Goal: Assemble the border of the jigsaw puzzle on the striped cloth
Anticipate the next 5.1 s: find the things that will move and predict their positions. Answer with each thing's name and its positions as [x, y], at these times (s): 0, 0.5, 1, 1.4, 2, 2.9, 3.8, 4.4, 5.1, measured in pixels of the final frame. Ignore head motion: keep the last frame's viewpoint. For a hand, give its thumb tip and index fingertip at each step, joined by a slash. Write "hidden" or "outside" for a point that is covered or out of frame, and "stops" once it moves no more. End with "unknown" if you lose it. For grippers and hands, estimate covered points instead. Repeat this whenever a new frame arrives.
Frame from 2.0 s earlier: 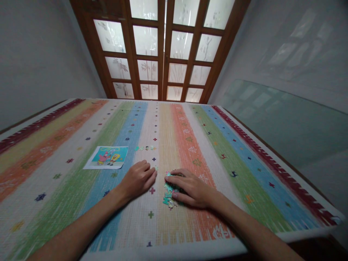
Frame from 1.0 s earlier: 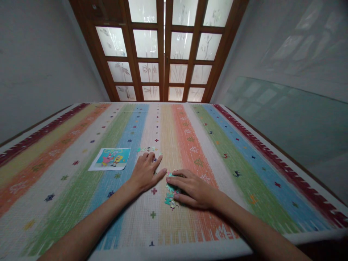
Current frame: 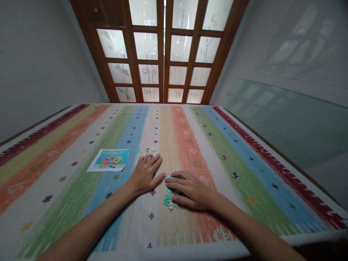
left hand: [164, 174]/[164, 161] [164, 172]/[163, 158] [163, 171]/[162, 157] [161, 169]/[162, 160] [163, 183]/[170, 178] [163, 190]/[167, 191] [164, 194]/[172, 189] [167, 199]/[168, 198] [164, 188]/[162, 193]
right hand: [173, 200]/[165, 188] [173, 199]/[165, 187] [173, 200]/[165, 188] [174, 197]/[167, 189] [178, 182]/[179, 186] [176, 193]/[176, 191] [175, 204]/[168, 197] [174, 201]/[168, 192] [174, 199]/[169, 191]

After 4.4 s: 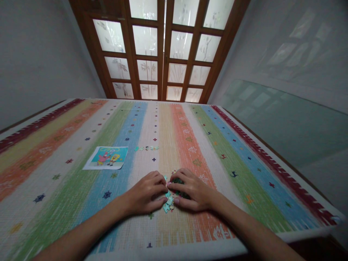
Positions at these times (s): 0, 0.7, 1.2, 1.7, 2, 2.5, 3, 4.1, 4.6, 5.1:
turquoise puzzle piece: hidden hidden [148, 169] [142, 162] [141, 159] [140, 159] [135, 156] stops
left hand: [166, 198]/[167, 197] [164, 186]/[161, 192] [147, 172]/[144, 178] [138, 167]/[137, 173] [140, 165]/[137, 171] [145, 168]/[140, 168] [144, 167]/[136, 163] [144, 165]/[136, 161] [158, 189]/[161, 188] [159, 201]/[160, 199]

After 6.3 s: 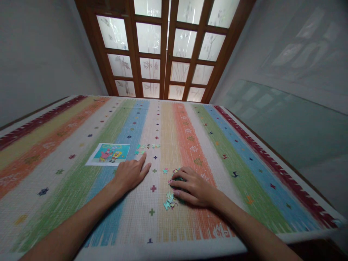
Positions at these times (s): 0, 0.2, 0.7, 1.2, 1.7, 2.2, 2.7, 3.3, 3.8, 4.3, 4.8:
teal patterned puzzle piece: hidden hidden hidden [169, 194] [155, 167] [152, 164] [150, 164] [150, 162] [149, 159] [149, 157] [149, 154]
left hand: [148, 164]/[145, 155] [148, 164]/[145, 154] [166, 189]/[165, 189] [168, 197]/[162, 202] [153, 169]/[150, 173] [154, 172]/[150, 176] [149, 167]/[151, 168] [153, 171]/[157, 167] [155, 170]/[153, 165] [156, 169]/[156, 160] [155, 169]/[153, 162]

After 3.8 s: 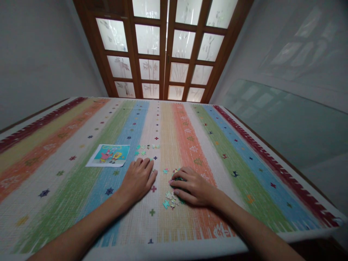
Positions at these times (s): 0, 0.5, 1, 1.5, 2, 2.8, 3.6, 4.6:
teal patterned puzzle piece: [149, 159] [149, 157] [149, 154] stops
light green and white puzzle piece: hidden hidden hidden hidden hidden hidden [167, 192] [157, 167]
left hand: [155, 171]/[153, 165] [156, 169]/[156, 161] [155, 169]/[153, 162] [154, 167]/[152, 160] [154, 167]/[151, 159] [154, 168]/[153, 163] [165, 195]/[168, 196] [158, 174]/[159, 177]
right hand: [175, 192]/[170, 188] [175, 192]/[170, 188] [175, 192]/[170, 188] [175, 192]/[170, 189] [175, 192]/[170, 189] [176, 191]/[172, 188] [175, 195]/[172, 195] [174, 198]/[175, 199]

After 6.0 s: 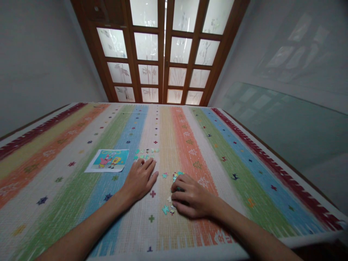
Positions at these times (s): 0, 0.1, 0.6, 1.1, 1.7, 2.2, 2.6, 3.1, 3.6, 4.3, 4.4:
bright aqua puzzle piece: [166, 210] [166, 210] [166, 210] [166, 210] [166, 210] [166, 210] [164, 205] [154, 173] [158, 163] [158, 157] [158, 157]
left hand: [157, 172]/[158, 164] [157, 172]/[158, 164] [156, 173]/[158, 166] [163, 189]/[166, 189] [167, 202]/[171, 202] [165, 215]/[165, 209] [164, 208]/[161, 209] [153, 175]/[150, 180] [155, 174]/[157, 170] [162, 171]/[159, 160] [162, 171]/[159, 160]
right hand: [173, 203]/[174, 205] [173, 203]/[174, 205] [173, 203]/[175, 204] [176, 200]/[176, 202] [180, 198]/[178, 201] [179, 199]/[176, 202] [174, 201]/[171, 201] stops

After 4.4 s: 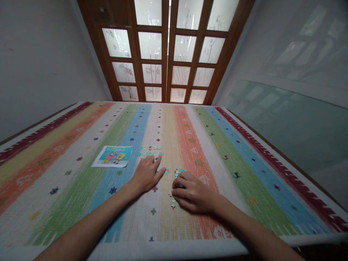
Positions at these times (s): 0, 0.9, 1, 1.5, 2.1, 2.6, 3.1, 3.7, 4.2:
left hand: [164, 168]/[161, 157] [164, 168]/[161, 159] [164, 170]/[163, 163] [167, 185]/[168, 185] [169, 195]/[166, 196] [169, 194]/[166, 194] [169, 192]/[166, 193] [167, 190]/[166, 192] [171, 196]/[171, 192]
right hand: [176, 197]/[175, 199] [177, 187]/[176, 190] [180, 181]/[179, 184] [175, 193]/[175, 195] [182, 203]/[178, 201] [183, 200]/[180, 199] [178, 195]/[178, 198] [180, 199]/[178, 202] [179, 187]/[177, 185]

